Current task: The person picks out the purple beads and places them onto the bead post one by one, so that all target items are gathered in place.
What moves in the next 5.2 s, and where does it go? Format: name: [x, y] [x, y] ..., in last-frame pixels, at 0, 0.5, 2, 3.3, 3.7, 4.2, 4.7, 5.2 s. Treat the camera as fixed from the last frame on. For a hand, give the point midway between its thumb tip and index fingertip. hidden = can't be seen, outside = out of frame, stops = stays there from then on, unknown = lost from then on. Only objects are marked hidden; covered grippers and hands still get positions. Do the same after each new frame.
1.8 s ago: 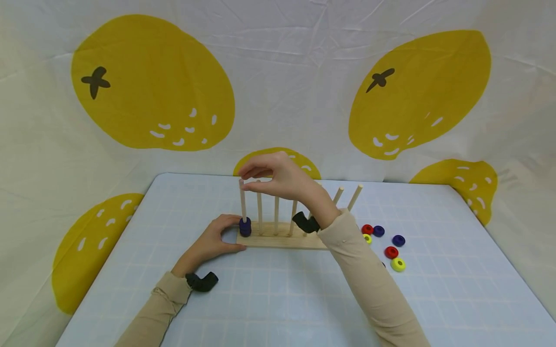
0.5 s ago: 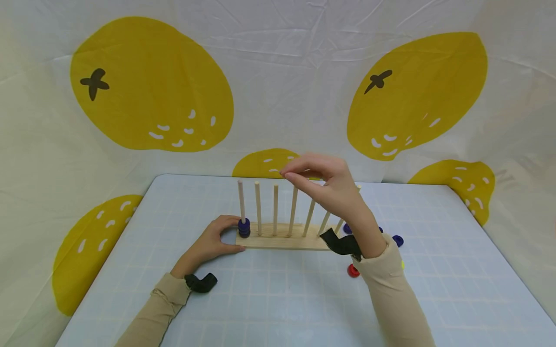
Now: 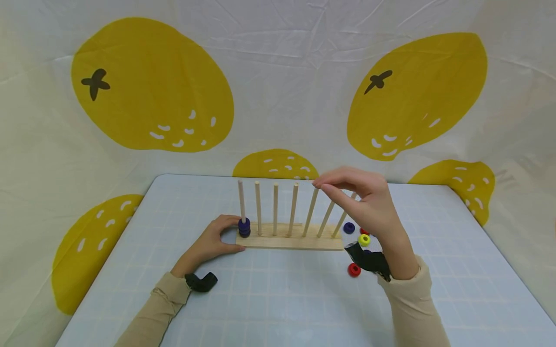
purple bead: [397, 241] [397, 241] [397, 241] [397, 240] [397, 240] [396, 234] [392, 225] [391, 215]
right hand: [321, 191] [367, 199] [401, 224] [396, 240] [397, 239] [396, 233] [394, 225] [392, 215]

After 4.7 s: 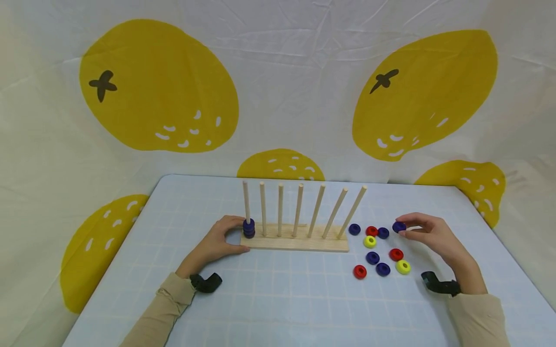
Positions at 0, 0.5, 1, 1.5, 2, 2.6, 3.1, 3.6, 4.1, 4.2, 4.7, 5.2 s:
purple bead: [399, 227] [397, 217] [395, 208] [392, 194] [380, 176] [348, 166] [324, 158] [297, 156] [270, 158] [265, 158] [246, 171] [246, 177]
right hand: [400, 227] [399, 216] [398, 209] [395, 193] [383, 175] [349, 165] [322, 158] [293, 155] [265, 157] [260, 158] [243, 171] [244, 177]

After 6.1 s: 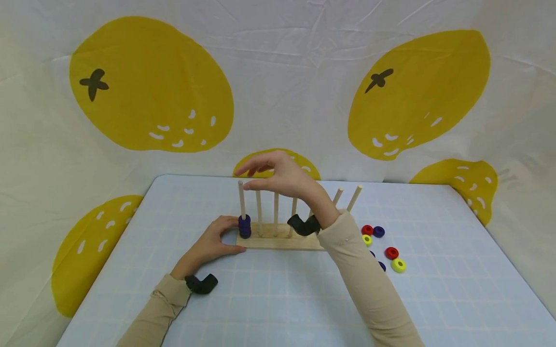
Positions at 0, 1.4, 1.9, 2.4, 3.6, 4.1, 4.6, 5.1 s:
right hand: [238, 181] [295, 171] [333, 173] [375, 181] [387, 222] [380, 230] [377, 237] [378, 238]

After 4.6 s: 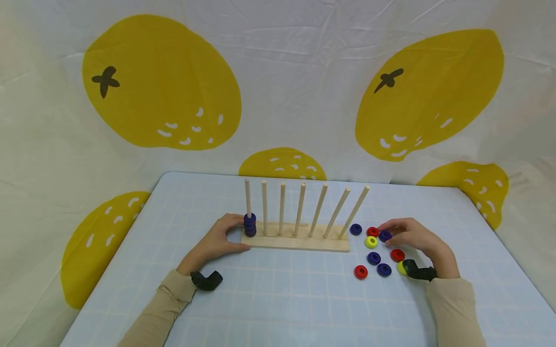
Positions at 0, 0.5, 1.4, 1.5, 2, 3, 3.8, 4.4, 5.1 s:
purple bead: [385, 236] [386, 236] [388, 229] [388, 227] [389, 218] [390, 200] [391, 181] [369, 167] [324, 153]
right hand: [384, 239] [384, 239] [385, 231] [385, 229] [385, 219] [390, 199] [392, 180] [367, 165] [321, 152]

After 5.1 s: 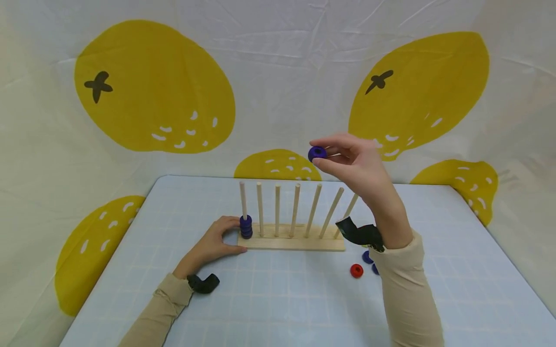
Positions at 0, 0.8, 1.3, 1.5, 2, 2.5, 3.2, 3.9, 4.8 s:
purple bead: [317, 154] [268, 157] [248, 168] [244, 174] [243, 183] [246, 215] stops
right hand: [313, 153] [267, 155] [248, 166] [244, 172] [241, 182] [241, 182] [262, 170] [321, 182] [389, 177]

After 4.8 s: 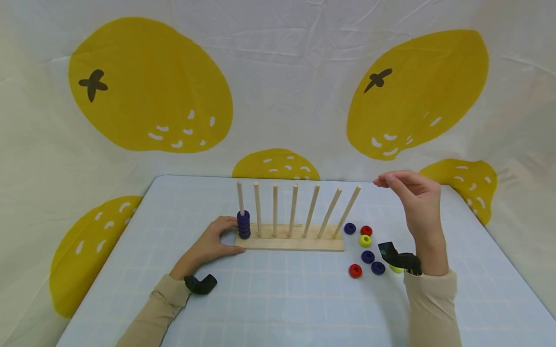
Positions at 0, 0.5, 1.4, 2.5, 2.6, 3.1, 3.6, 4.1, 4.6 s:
purple bead: [349, 228] [349, 228] [350, 228] [350, 222] [350, 222] [352, 214] [355, 203] [360, 189] [364, 178]
right hand: [387, 177] [367, 190] [349, 226] [349, 223] [349, 222] [351, 215] [353, 204] [359, 188] [366, 175]

